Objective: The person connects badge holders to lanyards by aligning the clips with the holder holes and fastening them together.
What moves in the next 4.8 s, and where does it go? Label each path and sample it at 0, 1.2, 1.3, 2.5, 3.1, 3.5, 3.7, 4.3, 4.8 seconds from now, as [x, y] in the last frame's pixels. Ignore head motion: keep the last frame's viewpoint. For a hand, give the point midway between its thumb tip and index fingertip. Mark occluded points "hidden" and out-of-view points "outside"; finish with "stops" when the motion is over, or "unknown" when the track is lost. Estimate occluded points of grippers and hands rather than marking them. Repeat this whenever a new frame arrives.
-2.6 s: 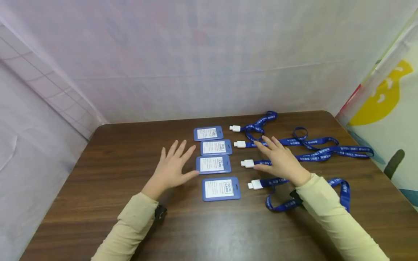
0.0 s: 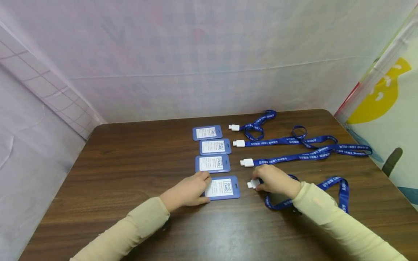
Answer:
right hand: [253, 186] [249, 186] [248, 186] [244, 187] stops

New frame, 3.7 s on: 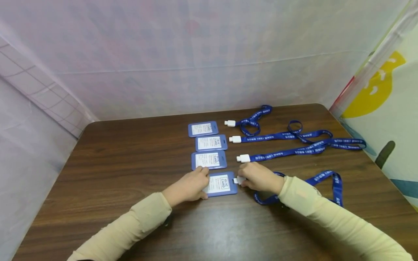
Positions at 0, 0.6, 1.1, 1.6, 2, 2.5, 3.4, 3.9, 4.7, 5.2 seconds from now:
left hand: [205, 190] [205, 191] [204, 191] [206, 191] [204, 192] [205, 187] [199, 170] stops
right hand: [240, 182] [240, 183] [240, 183] [237, 184] [236, 183] [235, 182] [237, 175] [237, 168] [241, 159] [240, 160]

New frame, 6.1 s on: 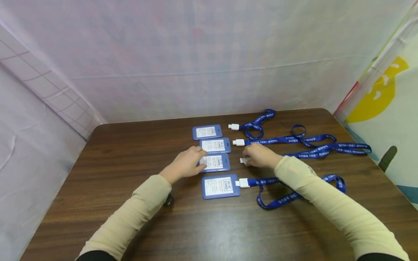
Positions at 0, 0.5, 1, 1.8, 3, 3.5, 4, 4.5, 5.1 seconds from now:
right hand: [243, 162] [243, 162] [243, 162] [240, 162] [235, 162] [234, 162] stops

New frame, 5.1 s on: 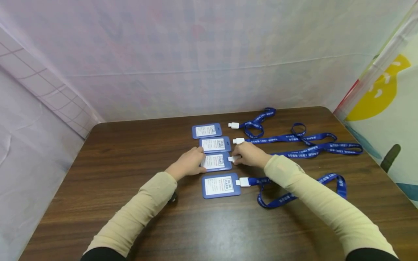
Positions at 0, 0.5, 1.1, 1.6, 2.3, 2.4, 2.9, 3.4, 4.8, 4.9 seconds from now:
left hand: [203, 166] [204, 167] [204, 167] [204, 167] [203, 164] [203, 160] [201, 151] [199, 150] [193, 148] [194, 147]
right hand: [232, 161] [232, 161] [232, 161] [232, 162] [231, 161] [231, 160] [236, 153] [239, 145] stops

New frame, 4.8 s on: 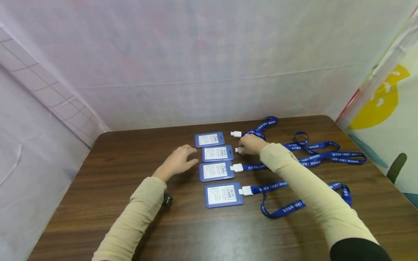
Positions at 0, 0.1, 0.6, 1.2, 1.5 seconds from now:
left hand: [196, 155] [197, 154] [202, 152] [207, 151] [210, 151]

